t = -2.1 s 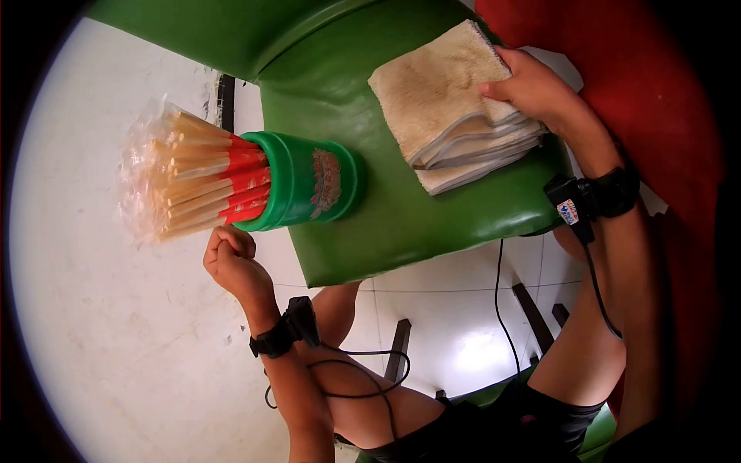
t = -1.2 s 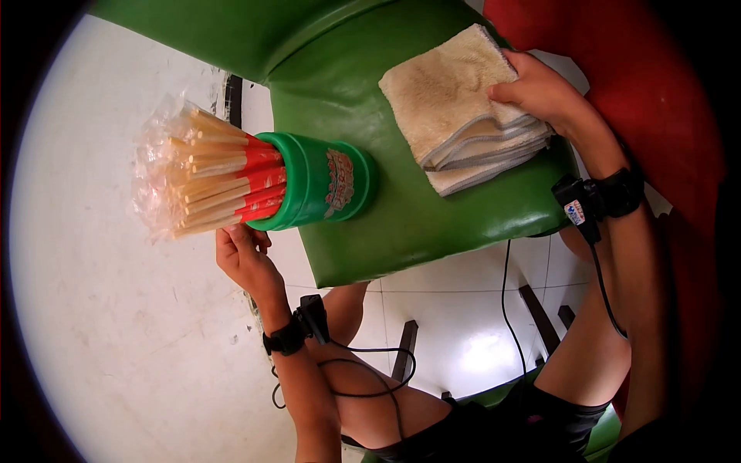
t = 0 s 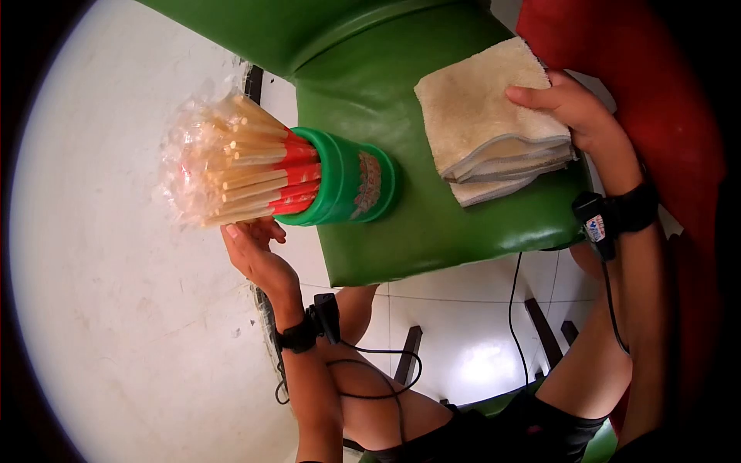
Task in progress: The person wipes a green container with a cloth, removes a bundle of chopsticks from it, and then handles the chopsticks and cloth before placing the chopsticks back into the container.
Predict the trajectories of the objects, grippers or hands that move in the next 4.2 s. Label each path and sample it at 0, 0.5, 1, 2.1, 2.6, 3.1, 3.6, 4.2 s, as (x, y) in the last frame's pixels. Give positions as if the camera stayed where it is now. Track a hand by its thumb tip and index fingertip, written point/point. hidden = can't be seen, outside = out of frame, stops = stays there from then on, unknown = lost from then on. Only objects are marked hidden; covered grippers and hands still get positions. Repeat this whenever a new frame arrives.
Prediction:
green plastic container: (345, 178) (345, 178) (345, 178) (355, 171) (291, 161) (315, 164) (311, 176) (324, 175)
folded beige cloth: (492, 118) (500, 102) (466, 112) (485, 29) (374, 142) (369, 102) (424, 93) (469, 113)
bundle of wrapped chopsticks: (239, 164) (239, 164) (239, 164) (251, 143) (206, 152) (194, 153) (184, 172) (196, 165)
left hand: (225, 224)/(260, 211) (247, 216)/(275, 223) (240, 217)/(261, 203) (325, 207)/(288, 158) (285, 181)/(262, 166) (275, 186)/(249, 165) (253, 198)/(245, 174) (297, 211)/(243, 176)
right hand: (508, 89)/(497, 85) (523, 83)/(497, 83) (487, 94)/(462, 90) (493, 42)/(478, 7) (377, 195)/(335, 154) (413, 133)/(361, 78) (455, 129)/(425, 95) (491, 89)/(461, 65)

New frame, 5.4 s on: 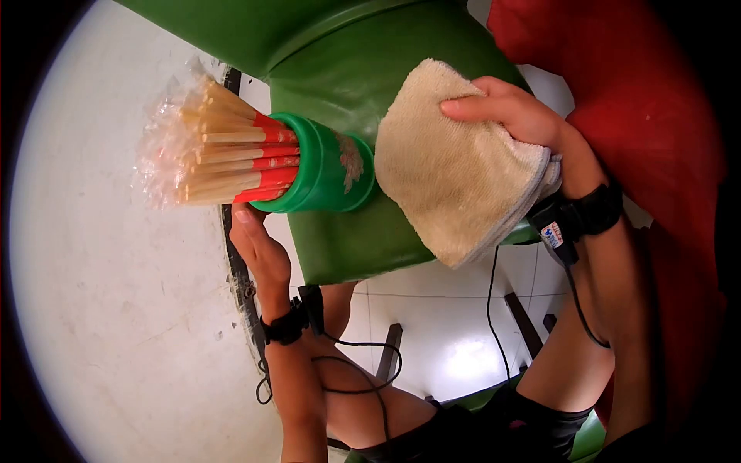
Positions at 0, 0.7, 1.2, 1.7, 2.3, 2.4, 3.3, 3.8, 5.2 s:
green plastic container: (324, 164) (324, 164) (324, 164) (320, 161) (325, 172) (322, 173) (311, 177) (281, 192) (319, 145)
folded beige cloth: (461, 162) (461, 165) (473, 155) (463, 152) (463, 158) (462, 157) (465, 81) (357, 162) (432, 122)
bundle of wrapped chopsticks: (215, 146) (215, 146) (215, 146) (211, 140) (211, 159) (208, 162) (196, 183) (202, 216) (257, 198)
left hand: (234, 209)/(260, 175) (242, 202)/(261, 177) (272, 239)/(245, 214) (336, 192)/(275, 165) (342, 235)/(290, 187) (335, 234)/(291, 186) (316, 215)/(282, 195) (335, 264)/(285, 203) (249, 225)/(345, 163)
right hand: (442, 103)/(428, 121) (439, 132)/(433, 123) (462, 106)/(450, 108) (455, 72)/(439, 105) (446, 85)/(433, 114) (444, 86)/(434, 113) (453, 76)/(451, 47) (346, 213)/(307, 179) (428, 166)/(379, 116)

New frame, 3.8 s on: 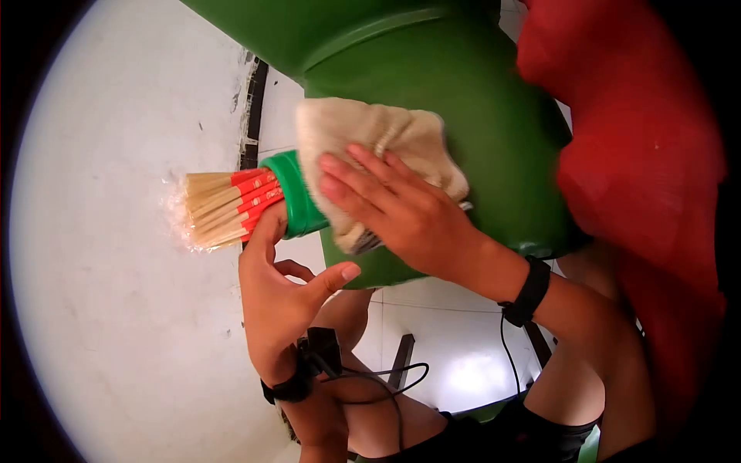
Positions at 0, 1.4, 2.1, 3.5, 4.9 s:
green plastic container: (301, 192) (343, 146) (386, 156) (368, 136) (381, 154)
folded beige cloth: (380, 164) (456, 126) (473, 119) (508, 100) (451, 105)
bundle of wrapped chopsticks: (222, 208) (280, 192) (289, 178) (243, 181) (281, 171)
left hand: (354, 265)/(306, 201) (273, 215)/(369, 164) (263, 203)/(369, 164) (195, 172)/(317, 152) (300, 163)/(365, 150)
right hand: (367, 214)/(330, 179) (451, 170)/(405, 118) (475, 153)/(446, 114) (531, 75)/(505, 74) (478, 140)/(432, 108)

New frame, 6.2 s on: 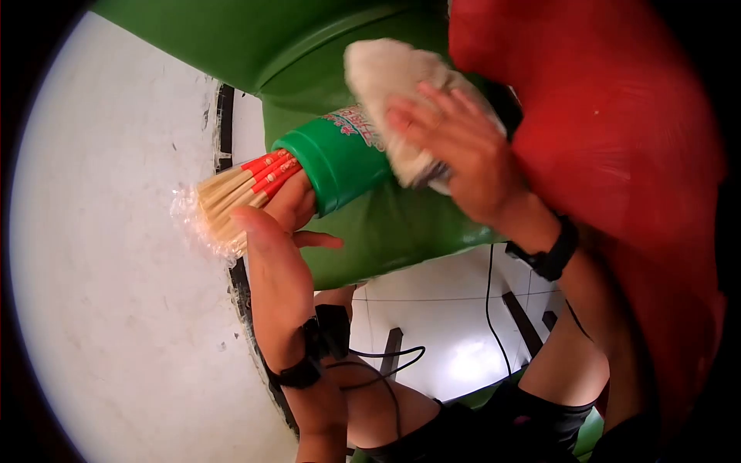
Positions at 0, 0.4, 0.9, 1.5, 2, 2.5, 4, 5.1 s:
green plastic container: (340, 159) (317, 171) (319, 166) (313, 146) (310, 148) (303, 154) (322, 127) (343, 132)
folded beige cloth: (417, 111) (392, 122) (406, 123) (399, 116) (394, 112) (389, 123) (410, 86) (430, 86)
bundle of wrapped chopsticks: (234, 199) (240, 194) (244, 195) (233, 176) (230, 179) (218, 195) (220, 177) (239, 178)
left hand: (220, 209)/(313, 161) (209, 202)/(310, 162) (220, 193)/(310, 157) (214, 170)/(311, 142) (217, 171)/(309, 144) (204, 170)/(306, 144) (211, 179)/(314, 140) (267, 177)/(331, 139)
right hand: (442, 143)/(397, 116) (404, 176)/(358, 153) (399, 170)/(348, 138) (403, 174)/(354, 151) (395, 168)/(350, 142) (396, 171)/(337, 143) (438, 141)/(385, 110) (446, 126)/(400, 86)

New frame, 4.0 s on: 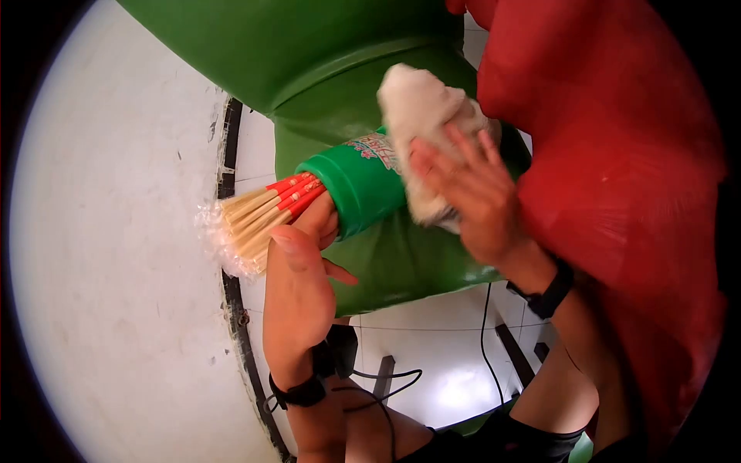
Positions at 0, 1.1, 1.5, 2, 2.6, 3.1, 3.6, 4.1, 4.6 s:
green plastic container: (361, 181) (382, 188) (380, 181) (366, 179) (358, 191) (349, 195) (396, 245) (413, 163) (384, 135)
folded beige cloth: (435, 139) (454, 141) (455, 145) (441, 161) (426, 162) (420, 173) (474, 231) (462, 200) (453, 181)
bundle of wrapped chopsticks: (257, 218) (278, 221) (279, 212) (285, 215) (273, 213) (278, 232) (286, 288) (332, 114) (312, 81)
left hand: (263, 229)/(343, 184) (321, 234)/(361, 186) (338, 215)/(364, 187) (352, 219)/(367, 181) (283, 215)/(354, 174) (282, 233)/(353, 187) (281, 277)/(353, 221) (400, 165)/(388, 166) (380, 131)/(284, 63)
right hand: (455, 193)/(411, 161) (465, 180)/(428, 139) (466, 185)/(425, 140) (449, 201)/(400, 151) (443, 212)/(402, 184) (425, 230)/(380, 206) (489, 244)/(466, 206) (451, 220)/(421, 172) (439, 195)/(411, 161)

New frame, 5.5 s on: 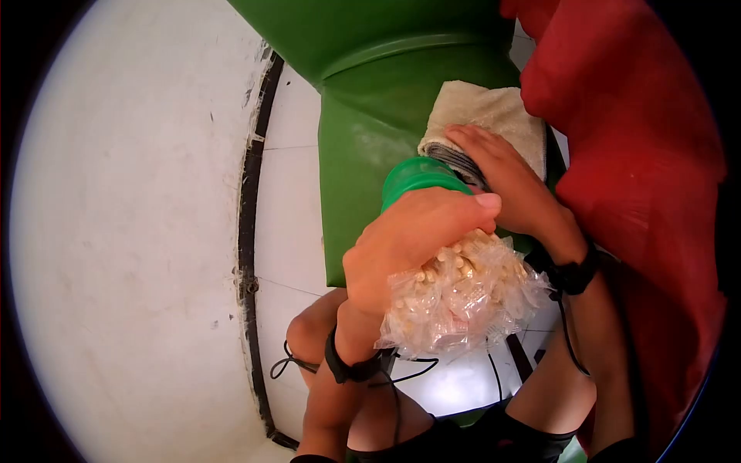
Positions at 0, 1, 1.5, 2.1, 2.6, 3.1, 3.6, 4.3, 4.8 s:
green plastic container: (421, 183) hidden hidden hidden hidden hidden hidden hidden (366, 229)
bundle of wrapped chopsticks: (461, 284) (415, 207) (424, 214) (416, 209) (388, 188) (430, 172) (437, 170) (415, 164) (415, 164)
single wrapped pair of chopsticks: hidden hidden hidden hidden hidden (434, 196) (459, 204) (533, 262) (178, 372)
left hand: (489, 273)/(478, 198) (377, 227)/(362, 140) (409, 252)/(359, 134) (400, 234)/(336, 129) (358, 211)/(310, 115) (411, 207)/(334, 105) (426, 203)/(362, 99) (451, 238)/(454, 204) (169, 322)/(177, 265)
right hand: (471, 179)/(453, 131) (447, 275)/(398, 129) (480, 255)/(402, 130) (466, 266)/(396, 135) (495, 236)/(475, 120) (429, 230)/(476, 175) (505, 236)/(516, 206) (624, 341)/(691, 209) (443, 212)/(422, 204)

